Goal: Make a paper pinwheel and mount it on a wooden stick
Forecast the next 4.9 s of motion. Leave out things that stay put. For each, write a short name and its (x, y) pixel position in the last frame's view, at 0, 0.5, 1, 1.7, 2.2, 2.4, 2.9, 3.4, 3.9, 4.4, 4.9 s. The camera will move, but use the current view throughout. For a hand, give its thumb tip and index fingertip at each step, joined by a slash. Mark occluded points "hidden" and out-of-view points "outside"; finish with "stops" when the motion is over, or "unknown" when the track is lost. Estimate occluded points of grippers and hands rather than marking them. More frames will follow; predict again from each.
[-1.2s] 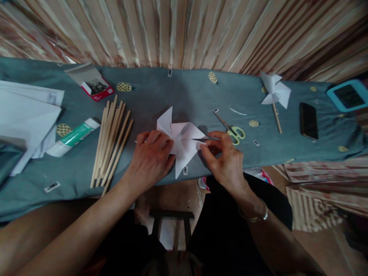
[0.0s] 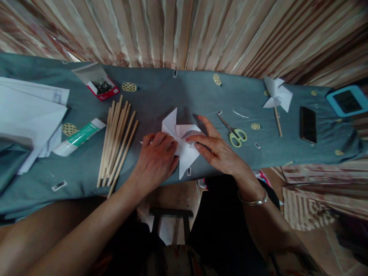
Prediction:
right hand: (197, 147)/(187, 143) (201, 146)/(187, 145) (208, 147)/(196, 152) (208, 146)/(197, 146) (201, 146)/(191, 141) (204, 146)/(191, 145) (193, 145)/(188, 144) (188, 147)/(186, 139) (192, 155)/(186, 151) (186, 147)/(179, 142) (181, 149)/(175, 143)

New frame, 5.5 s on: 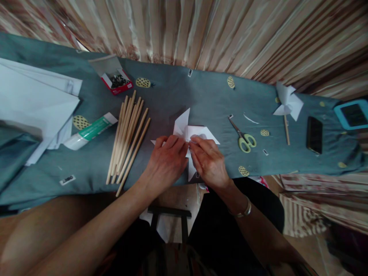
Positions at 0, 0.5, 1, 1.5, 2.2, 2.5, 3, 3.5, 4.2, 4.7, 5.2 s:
right hand: (192, 151)/(185, 144) (193, 152)/(184, 144) (193, 152)/(184, 145) (193, 152)/(185, 145) (193, 153)/(184, 144) (192, 154)/(183, 144) (209, 145)/(201, 135) (210, 131)/(207, 116) (188, 138)/(198, 113) stops

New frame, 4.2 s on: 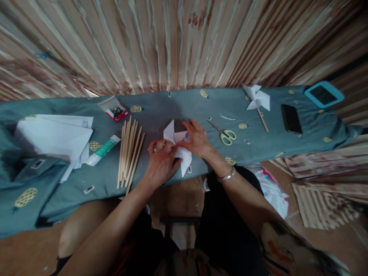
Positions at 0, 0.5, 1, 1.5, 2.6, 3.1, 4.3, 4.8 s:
left hand: (181, 158)/(180, 149) (179, 160)/(179, 148) (179, 158)/(177, 148) (179, 159)/(178, 149) (168, 142)/(162, 127) (171, 146)/(164, 123) (174, 145)/(175, 126) (174, 144)/(175, 130)
right hand: (179, 143)/(182, 123) (179, 143)/(181, 122) (178, 143)/(180, 123) (178, 143)/(178, 124) (178, 141)/(172, 122) (180, 141)/(173, 120) (180, 141)/(178, 117) (179, 141)/(181, 114)

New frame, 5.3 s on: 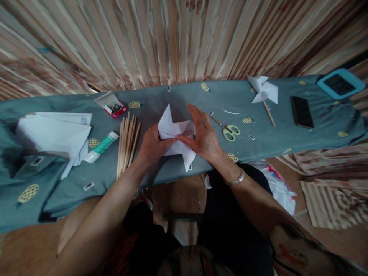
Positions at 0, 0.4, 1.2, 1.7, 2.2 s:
white paper pinwheel: (176, 137) (176, 137) (175, 133) (168, 127) (168, 130)
right hand: (176, 137)/(186, 104) (177, 138)/(191, 101) (181, 134)/(194, 99) (185, 125)/(181, 129) (169, 132)/(174, 126)

